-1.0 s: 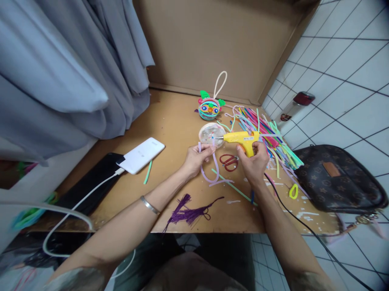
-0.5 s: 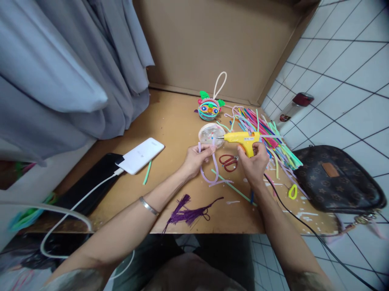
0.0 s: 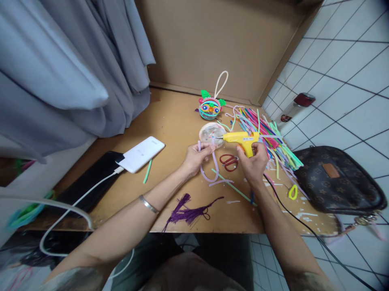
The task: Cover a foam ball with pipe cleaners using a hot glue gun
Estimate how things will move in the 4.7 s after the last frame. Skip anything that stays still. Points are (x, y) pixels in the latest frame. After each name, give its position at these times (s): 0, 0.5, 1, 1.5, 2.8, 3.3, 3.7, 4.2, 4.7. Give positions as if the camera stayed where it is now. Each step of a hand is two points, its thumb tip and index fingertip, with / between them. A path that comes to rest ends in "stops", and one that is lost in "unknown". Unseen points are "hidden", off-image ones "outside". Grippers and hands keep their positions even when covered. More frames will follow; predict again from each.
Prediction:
yellow hot glue gun: (242, 140) (242, 140) (240, 140) (240, 141) (240, 140) (242, 140) (243, 139) (256, 143) (248, 147)
right hand: (238, 147)/(248, 148) (238, 147)/(248, 148) (236, 148)/(246, 149) (236, 148)/(246, 149) (237, 148)/(248, 149) (237, 147)/(248, 148) (238, 147)/(248, 148) (253, 148)/(260, 149) (247, 145)/(245, 149)

